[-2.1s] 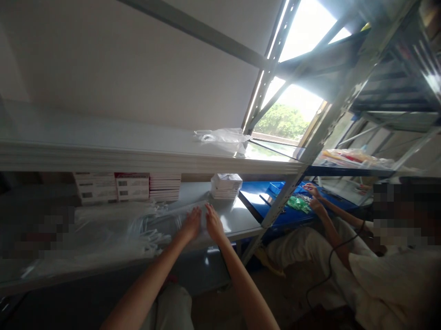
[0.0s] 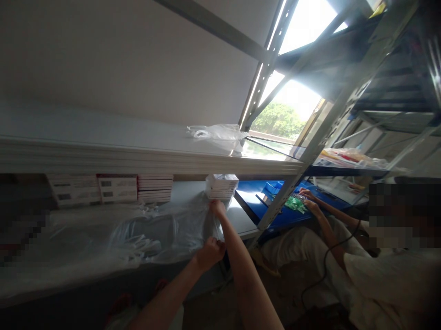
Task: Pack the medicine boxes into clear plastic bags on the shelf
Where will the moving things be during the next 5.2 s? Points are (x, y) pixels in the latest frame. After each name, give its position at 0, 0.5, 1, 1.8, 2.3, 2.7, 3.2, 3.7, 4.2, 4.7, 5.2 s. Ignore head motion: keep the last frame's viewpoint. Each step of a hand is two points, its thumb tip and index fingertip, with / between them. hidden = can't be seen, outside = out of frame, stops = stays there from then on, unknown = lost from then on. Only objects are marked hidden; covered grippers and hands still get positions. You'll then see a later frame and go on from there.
clear plastic bag: (183, 234) (182, 234) (185, 237) (191, 233) (189, 242) (192, 259) (83, 327) (76, 294) (84, 246) (89, 244) (90, 243)
left hand: (219, 248)/(222, 249) (204, 222)/(205, 221) (193, 226)/(185, 213) (182, 223)/(177, 212) (202, 256)/(210, 262) (167, 237)/(168, 225) (107, 320)/(139, 266) (49, 265)/(69, 241) (50, 218)/(47, 218) (64, 213)/(69, 210) (60, 210)/(66, 202)
right hand: (211, 204)/(209, 206) (207, 202)/(208, 197) (200, 216)/(199, 207) (208, 219)/(210, 215) (222, 222)/(220, 222) (229, 271)/(220, 260) (137, 289)/(129, 242) (146, 234)/(148, 231) (154, 204)/(153, 206) (137, 210)/(139, 208) (84, 241)/(87, 222)

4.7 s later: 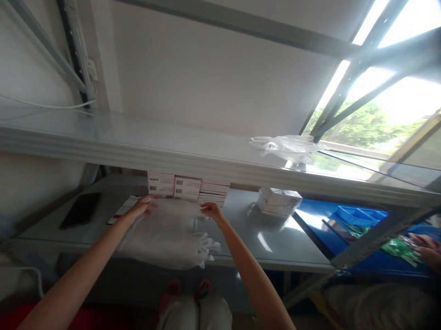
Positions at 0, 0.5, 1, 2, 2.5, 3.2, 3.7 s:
left hand: (156, 201)/(158, 199) (152, 198)/(155, 192) (172, 211)/(176, 204) (156, 212)/(148, 203) (159, 213)/(153, 203) (153, 228)/(147, 221) (148, 227)/(145, 212)
right hand: (200, 209)/(201, 208) (175, 227)/(176, 213) (168, 253)/(166, 232) (178, 214)/(183, 204) (187, 211)/(190, 202) (156, 204)/(158, 199) (161, 199)/(162, 189)

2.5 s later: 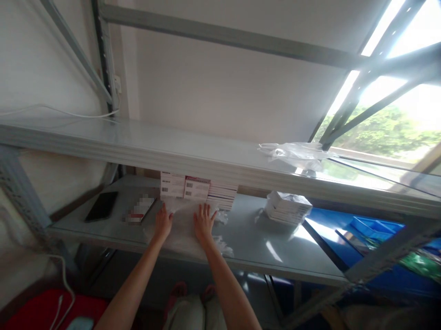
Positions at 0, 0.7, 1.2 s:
left hand: (170, 213)/(165, 203) (165, 227)/(159, 220) (160, 225)/(158, 210)
right hand: (196, 212)/(199, 205) (167, 205)/(169, 200) (172, 200)/(174, 191)

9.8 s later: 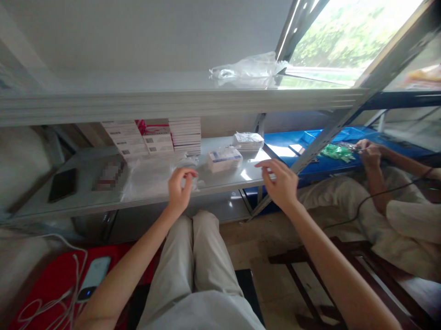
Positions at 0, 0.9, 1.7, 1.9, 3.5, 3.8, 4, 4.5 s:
clear plastic bag: (225, 156) (225, 156) (221, 156) (218, 155) (221, 157) (222, 160) (223, 161) (222, 165)
left hand: (188, 174)/(193, 172) (197, 152)/(198, 148) (217, 161)/(219, 163) (214, 161)/(220, 157) (216, 162)/(211, 151) (209, 152)/(210, 150) (206, 152)/(210, 153) (208, 173)/(212, 166)

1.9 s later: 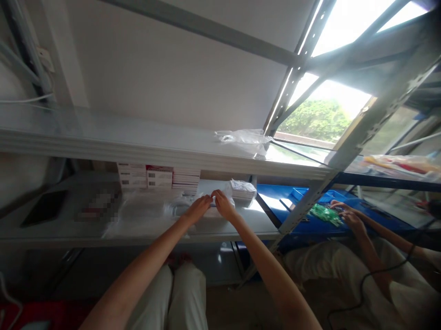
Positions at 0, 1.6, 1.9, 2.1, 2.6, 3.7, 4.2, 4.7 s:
stack of blue-and-white medicine boxes: (215, 205) (217, 203) (218, 206) (218, 207) (218, 209) (219, 206) (218, 206) (230, 190)
clear plastic bag: (214, 202) (217, 206) (217, 209) (218, 212) (217, 217) stops
left hand: (209, 205)/(215, 202) (211, 206)/(207, 195) (206, 195)/(206, 193) (202, 195)/(206, 196) (201, 216)/(206, 209) (209, 215)/(208, 197) (208, 218)/(206, 199) (215, 201)/(212, 181)
right hand: (217, 200)/(210, 199) (228, 208)/(227, 194) (231, 198)/(227, 203) (228, 203)/(225, 204) (233, 216)/(228, 209) (228, 214)/(228, 196) unknown

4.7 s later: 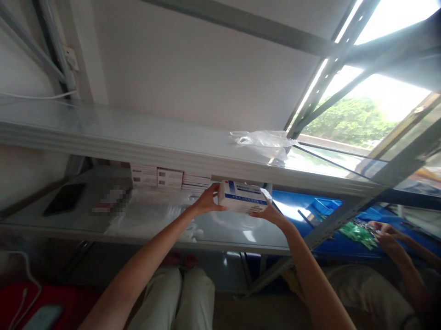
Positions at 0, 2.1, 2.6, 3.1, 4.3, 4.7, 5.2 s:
stack of blue-and-white medicine boxes: (243, 197) (226, 194) (221, 195) (222, 191) stops
clear plastic bag: (233, 225) (233, 225) (233, 225) (233, 225) (227, 221) (224, 240) (229, 235)
left hand: (226, 209)/(224, 186) (217, 212)/(227, 197) (217, 202)/(223, 197) (216, 202)/(223, 198) (208, 200)/(204, 203) (222, 200)/(217, 201) (215, 213)/(214, 202)

